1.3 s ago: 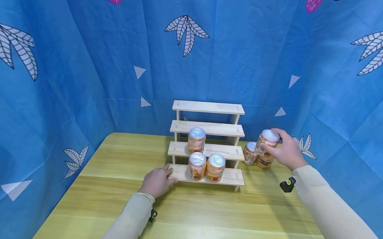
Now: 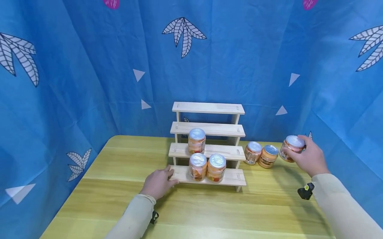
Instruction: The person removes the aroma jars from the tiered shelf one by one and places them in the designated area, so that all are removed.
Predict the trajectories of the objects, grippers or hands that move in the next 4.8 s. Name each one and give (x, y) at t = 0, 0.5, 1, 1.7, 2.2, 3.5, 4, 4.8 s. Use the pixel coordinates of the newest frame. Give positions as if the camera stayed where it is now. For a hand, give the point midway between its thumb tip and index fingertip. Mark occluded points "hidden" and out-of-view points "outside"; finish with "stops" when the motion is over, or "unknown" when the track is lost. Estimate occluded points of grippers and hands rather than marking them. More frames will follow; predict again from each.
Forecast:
orange aroma jar with silver lid: (292, 148) (291, 152) (289, 155) (284, 157) (283, 156) (281, 161) stops
right hand: (290, 142) (288, 146) (286, 150) (285, 151) (281, 154) (259, 135) (244, 132) (225, 134)

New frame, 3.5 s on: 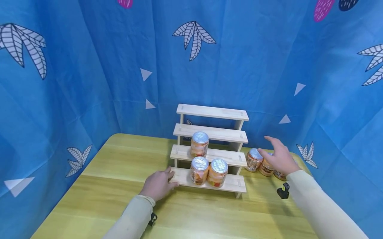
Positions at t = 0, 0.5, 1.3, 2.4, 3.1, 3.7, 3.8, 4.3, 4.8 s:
right hand: (262, 142) (247, 138) (228, 139) (215, 140) (208, 142) (204, 142) stops

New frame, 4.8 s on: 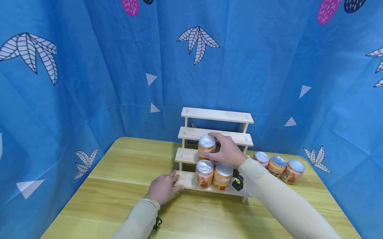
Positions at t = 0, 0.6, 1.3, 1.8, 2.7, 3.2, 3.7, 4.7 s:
orange aroma jar with silver lid: (206, 148) (218, 149) (233, 150) (241, 151) (258, 153) (266, 156) (266, 159) (263, 169)
right hand: (207, 144) (217, 144) (232, 144) (241, 145) (258, 148) (264, 150) (263, 153) (260, 164)

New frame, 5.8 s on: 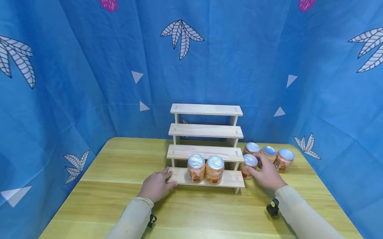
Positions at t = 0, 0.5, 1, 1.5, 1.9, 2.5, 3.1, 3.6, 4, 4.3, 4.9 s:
orange aroma jar with silver lid: (214, 170) (214, 170) (214, 170) (214, 170) (214, 170) (215, 170) (220, 169) (232, 169) (244, 168) (249, 166) (266, 161)
right hand: (248, 159) (244, 152) (236, 151) (227, 156) (221, 159) (213, 165) (219, 164) (232, 163) (243, 161) (249, 159) (263, 154)

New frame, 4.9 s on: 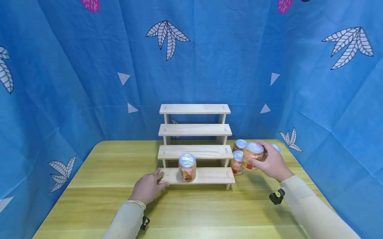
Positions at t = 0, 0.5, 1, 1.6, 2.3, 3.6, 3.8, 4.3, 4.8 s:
orange aroma jar with silver lid: (253, 156) (259, 154) (259, 159) (257, 163) (256, 166) (248, 166) stops
right hand: (250, 149) (258, 148) (257, 152) (256, 156) (254, 159) (231, 150) (224, 151) (211, 154) (200, 158)

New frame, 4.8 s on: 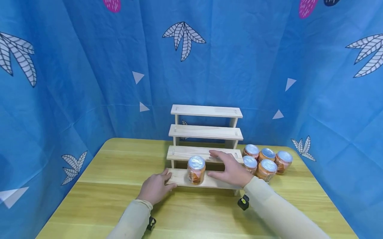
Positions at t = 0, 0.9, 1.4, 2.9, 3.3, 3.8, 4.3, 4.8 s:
orange aroma jar with silver lid: (196, 170) (196, 170) (202, 170) (240, 168) (258, 163) (276, 158) (292, 164) (287, 173)
right hand: (210, 161) (195, 165) (200, 165) (239, 162) (256, 157) (276, 152) (292, 156) (286, 167)

